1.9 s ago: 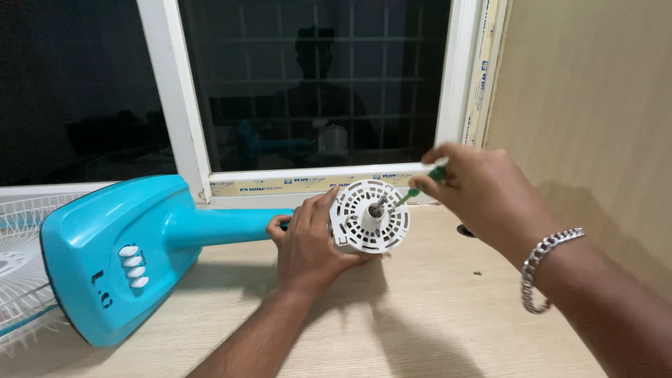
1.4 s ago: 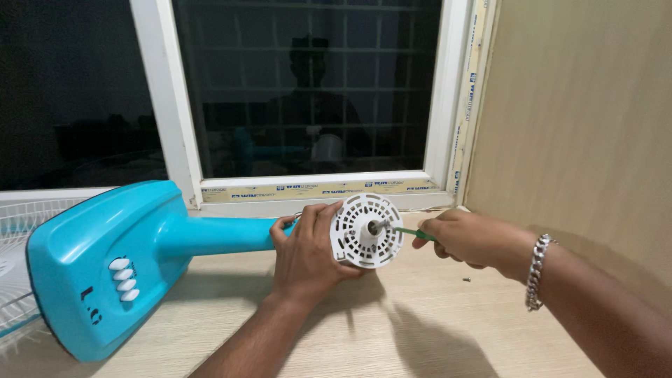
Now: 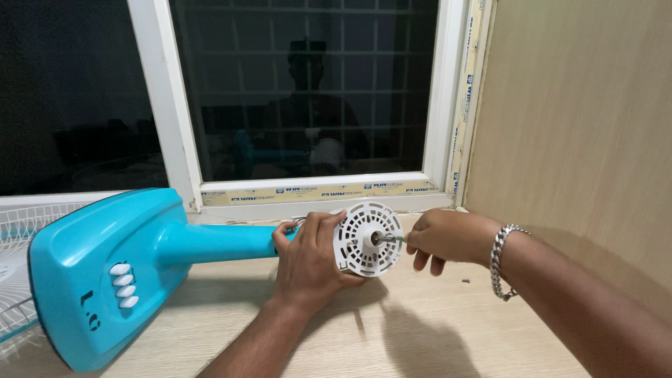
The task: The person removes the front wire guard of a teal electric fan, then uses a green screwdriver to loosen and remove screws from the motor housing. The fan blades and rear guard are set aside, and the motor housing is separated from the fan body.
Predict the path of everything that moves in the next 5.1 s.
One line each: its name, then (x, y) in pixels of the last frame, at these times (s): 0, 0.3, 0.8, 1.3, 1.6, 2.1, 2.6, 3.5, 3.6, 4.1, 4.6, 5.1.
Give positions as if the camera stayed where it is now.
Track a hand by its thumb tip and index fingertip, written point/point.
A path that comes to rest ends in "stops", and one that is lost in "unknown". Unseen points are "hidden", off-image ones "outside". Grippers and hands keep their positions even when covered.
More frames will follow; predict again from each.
green screwdriver: (401, 239) (399, 240) (394, 229) (390, 226) (391, 231) (415, 187) (402, 195) (373, 196) (371, 197) (368, 197) (356, 198) (349, 208)
left hand: (370, 280)/(340, 214) (370, 288)/(340, 206) (371, 280)/(338, 212) (369, 280)/(336, 210) (368, 280)/(337, 208) (368, 276)/(330, 202) (369, 272)/(318, 201) stops
right hand: (412, 241)/(416, 259) (403, 244)/(409, 262) (397, 233)/(412, 249) (405, 222)/(409, 236) (397, 234)/(394, 228) (419, 190)/(413, 212) (406, 207)/(408, 193) (359, 201)/(366, 196) (357, 202)/(364, 199) (355, 207)/(363, 199) (350, 212)/(348, 185) (354, 201)/(339, 177)

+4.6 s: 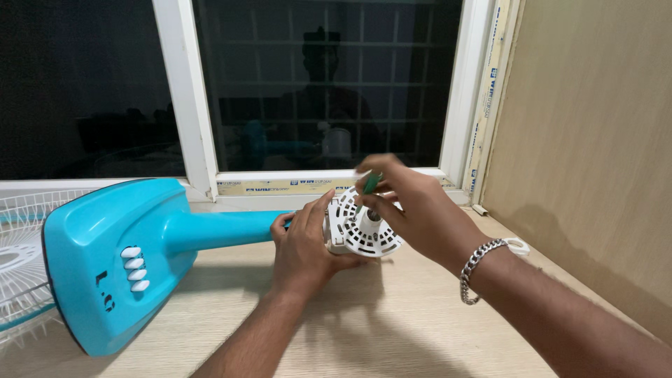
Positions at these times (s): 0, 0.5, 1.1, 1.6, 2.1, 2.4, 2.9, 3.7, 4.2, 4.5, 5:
green screwdriver: (369, 188) (362, 198) (370, 200) (368, 203) (366, 209) (371, 206) (368, 207) (363, 201) (359, 214) (359, 213) (368, 208)
right hand: (362, 202)/(361, 175) (367, 191)/(352, 166) (357, 210)/(353, 187) (359, 213)/(361, 190) (361, 221)/(359, 198) (372, 217)/(366, 191) (360, 217)/(356, 189) (349, 229)/(356, 200) (351, 231)/(355, 213) (353, 232)/(358, 215) (348, 220)/(348, 207)

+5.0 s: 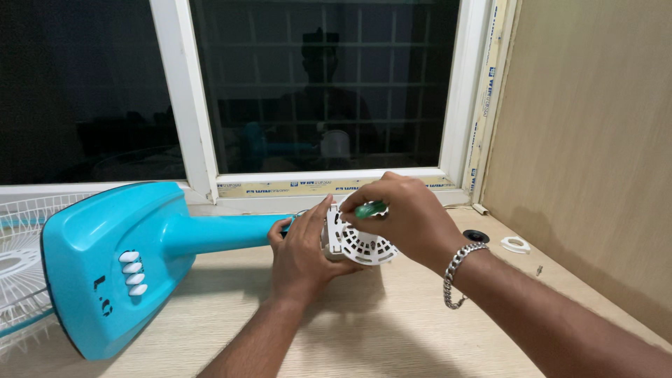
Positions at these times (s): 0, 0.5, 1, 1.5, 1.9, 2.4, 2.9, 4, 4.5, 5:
green screwdriver: (366, 211) (481, 198) (505, 247) (489, 259) (490, 245) (494, 233) (444, 235) (461, 221) (429, 230) (418, 231)
small metal screw: (342, 217) (445, 207) (481, 269) hidden hidden hidden hidden hidden (484, 251) (484, 251)
left hand: (370, 271)/(328, 199) (370, 276)/(328, 201) (371, 278)/(330, 201) (370, 279)/(331, 201) (371, 279)/(334, 201) (369, 279)/(330, 201) (370, 279)/(330, 199) (380, 279)/(350, 201) (380, 270)/(346, 201) (378, 269)/(345, 201)
right hand: (346, 223)/(346, 210) (453, 219)/(455, 220) (484, 268)/(486, 268) (484, 277)/(480, 274) (491, 264)/(488, 261) (487, 247)/(487, 242) (423, 233)/(420, 233) (450, 220)/(447, 220) (407, 233)/(407, 236) (391, 238)/(399, 234)

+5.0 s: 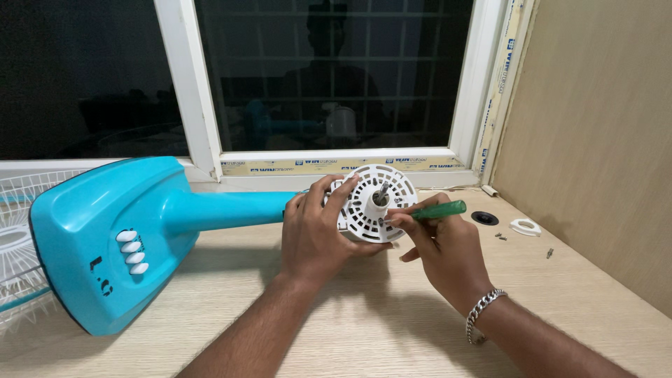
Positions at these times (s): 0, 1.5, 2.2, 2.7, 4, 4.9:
green screwdriver: (428, 212) (402, 195) (396, 205) (396, 200) (394, 191) (387, 203)
right hand: (399, 219)/(407, 216) (392, 208)/(389, 169) (391, 215)/(389, 184) (400, 204)/(387, 175) (396, 208)/(382, 168) (393, 216)/(373, 176)

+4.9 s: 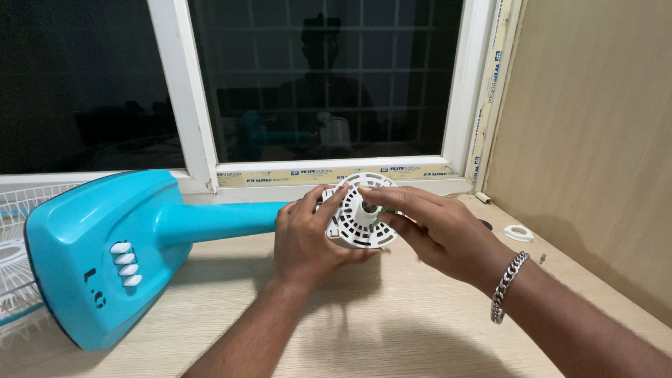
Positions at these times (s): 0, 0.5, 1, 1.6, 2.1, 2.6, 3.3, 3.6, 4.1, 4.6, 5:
green screwdriver: (378, 213) (392, 203) (389, 219) (390, 213) (405, 223) (418, 232) (427, 246) (421, 252) (423, 250) stops
left hand: (376, 256)/(343, 189) (378, 261)/(344, 190) (377, 257)/(344, 189) (376, 257)/(344, 189) (374, 259)/(342, 189) (376, 267)/(359, 179) (366, 273)/(379, 185) stops
right hand: (384, 226)/(364, 187) (389, 213)/(381, 170) (385, 231)/(373, 198) (386, 225)/(376, 198) (391, 251)/(359, 221) (419, 247)/(430, 234) (424, 226)/(406, 248) (423, 240)/(392, 246) (418, 240)/(400, 242) (419, 239)/(399, 239) (417, 232)/(412, 233)

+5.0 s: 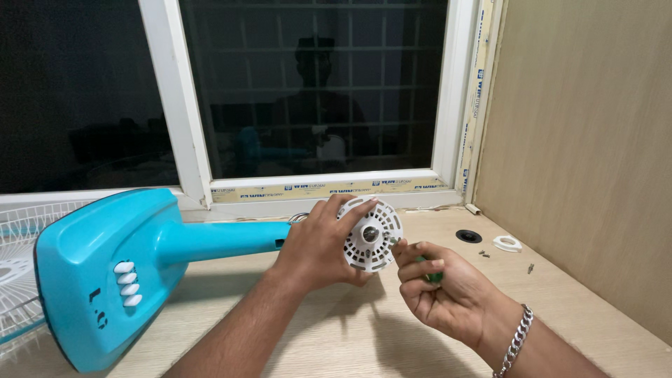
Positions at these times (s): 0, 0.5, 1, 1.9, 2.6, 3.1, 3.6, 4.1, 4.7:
green screwdriver: (420, 264) (406, 246) (416, 247) (413, 210) (436, 183) (419, 193) (414, 196) (406, 199) (413, 198)
left hand: (364, 285)/(374, 202) (365, 287)/(377, 206) (366, 288)/(377, 207) (367, 280)/(361, 198) stops
right hand: (410, 244)/(406, 245) (409, 249)/(408, 266) (415, 255)/(407, 248) (409, 225)/(408, 209) (431, 173)/(437, 178) (408, 193)/(420, 193) (399, 202)/(414, 186) (399, 201)/(409, 174) (412, 201)/(424, 177)

